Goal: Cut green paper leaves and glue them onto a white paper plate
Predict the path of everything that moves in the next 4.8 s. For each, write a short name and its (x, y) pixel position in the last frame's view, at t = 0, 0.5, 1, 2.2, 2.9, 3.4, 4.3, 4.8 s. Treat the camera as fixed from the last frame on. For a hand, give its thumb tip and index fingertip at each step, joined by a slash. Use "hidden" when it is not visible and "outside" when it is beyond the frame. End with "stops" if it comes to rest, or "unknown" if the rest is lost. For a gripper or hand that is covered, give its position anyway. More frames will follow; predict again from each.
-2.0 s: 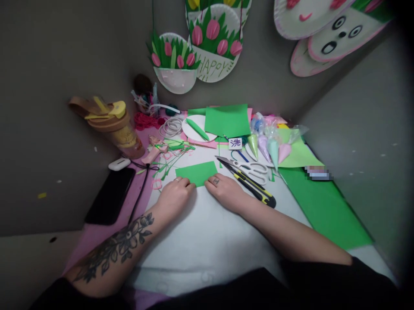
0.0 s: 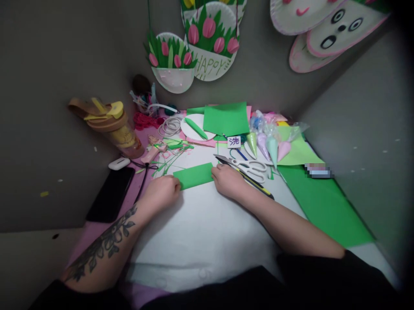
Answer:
left hand: (177, 185)/(176, 191) (175, 186)/(174, 191) (191, 186)/(191, 190) (188, 190)/(188, 191) (176, 195)/(177, 200) (173, 197)/(175, 201) (191, 197)/(201, 184) (178, 199)/(179, 195)
right hand: (214, 175)/(214, 176) (215, 174)/(215, 175) (202, 183)/(203, 184) (202, 186)/(198, 187) (212, 187)/(205, 183) (205, 192)/(193, 184) (218, 186)/(210, 178) (212, 190)/(197, 182)

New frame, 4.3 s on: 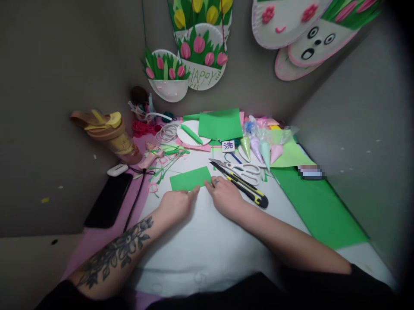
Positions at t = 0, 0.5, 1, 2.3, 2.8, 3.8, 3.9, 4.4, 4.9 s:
black and yellow utility knife: (246, 189) (246, 189) (243, 184) (238, 186) (241, 185) (242, 190) (241, 189) (239, 188) (234, 179)
left hand: (186, 201)/(197, 188) (174, 203)/(175, 199) (162, 191)/(164, 192) (185, 192)/(198, 186) (184, 190)/(200, 184) (184, 190)/(202, 184) (185, 190)/(201, 184) (183, 190)/(196, 184) (187, 188)/(197, 181)
right hand: (213, 189)/(205, 182) (207, 194)/(193, 186) (232, 179)/(227, 172) (239, 190)/(231, 181) (241, 187)/(230, 183) (240, 189)/(229, 185) (238, 190)/(227, 185) (239, 189)/(227, 184) (234, 180)/(224, 175)

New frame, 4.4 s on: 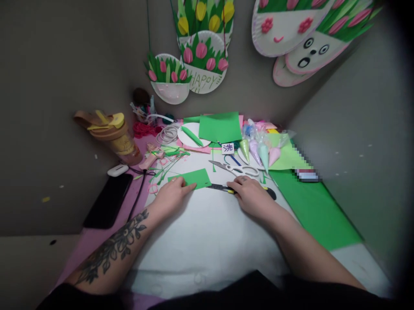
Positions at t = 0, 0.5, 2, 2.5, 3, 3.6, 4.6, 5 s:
black and yellow utility knife: (239, 190) (233, 181) (229, 185) (231, 185) (229, 184) (227, 185) (226, 189) (225, 190)
left hand: (183, 191)/(196, 185) (188, 190)/(198, 183) (184, 193)/(196, 186) (186, 191)/(186, 196) (188, 189)/(189, 192) (188, 195)/(195, 192) (189, 195)/(192, 196) (187, 195)/(193, 194)
right hand: (239, 191)/(227, 186) (234, 182)/(224, 178) (233, 188)/(219, 183) (236, 190)/(229, 183) (233, 186)/(223, 178) (235, 188)/(225, 179) (234, 191)/(223, 182) (233, 193)/(222, 184)

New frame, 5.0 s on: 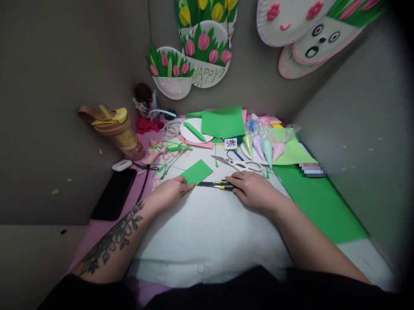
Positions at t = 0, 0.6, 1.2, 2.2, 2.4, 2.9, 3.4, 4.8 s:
black and yellow utility knife: (227, 185) (222, 190) (214, 197) (216, 201) stops
narrow green paper strip: hidden hidden hidden (220, 180) (225, 185) (214, 172) (213, 162) (186, 158)
left hand: (189, 189)/(195, 189) (187, 191)/(198, 188) (189, 189)/(197, 189) (201, 188)/(197, 196) (202, 192)/(196, 201) (189, 180)/(185, 192) (229, 170)/(223, 177) (204, 160)/(196, 160)
right hand: (235, 187)/(225, 179) (229, 193)/(219, 184) (220, 200)/(210, 191) (211, 192)/(209, 190) (211, 189)/(213, 191) (240, 166)/(242, 173) (233, 174)/(234, 180) (239, 176)/(239, 175)

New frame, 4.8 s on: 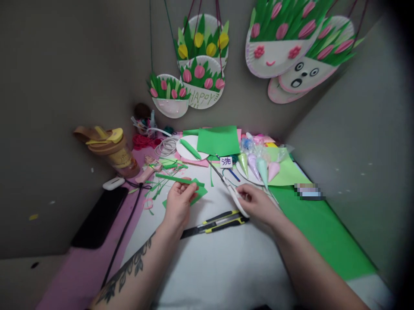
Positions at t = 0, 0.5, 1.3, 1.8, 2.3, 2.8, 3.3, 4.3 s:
white-handled scissors: (230, 188) (217, 207) (212, 211) (211, 211) (211, 211) (213, 209) stops
narrow green paper strip: (180, 180) (169, 179) (167, 182) (169, 183) (170, 182) (171, 178) (172, 177) (176, 175)
left hand: (198, 183)/(190, 182) (187, 180)/(180, 180) (187, 184)/(177, 180) (188, 185)/(177, 181) (188, 185)/(177, 181) (189, 183)/(181, 178) stops
right hand: (235, 199)/(234, 197) (225, 237)/(221, 227) (222, 240)/(220, 230) (219, 240)/(220, 230) (221, 241)/(220, 230) (222, 238)/(221, 229) (226, 237)/(223, 230) (231, 233)/(228, 227)

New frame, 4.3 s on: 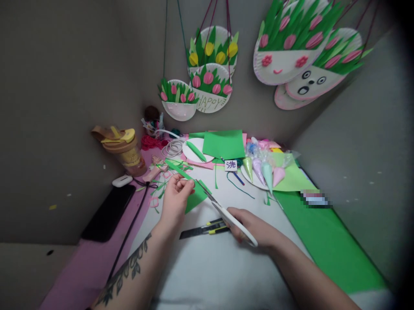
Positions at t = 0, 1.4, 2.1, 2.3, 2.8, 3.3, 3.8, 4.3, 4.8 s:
narrow green paper strip: (184, 174) (188, 175) (189, 176) (191, 177) (193, 178) (197, 183) (198, 185) (198, 185) (200, 188)
left hand: (195, 180)/(186, 180) (201, 189)/(199, 196) (197, 185)/(193, 193) (200, 187)/(196, 194) (201, 188)/(197, 196) (197, 184)/(194, 192) (198, 187)/(196, 195) (198, 187)/(195, 195) (201, 189)/(198, 198)

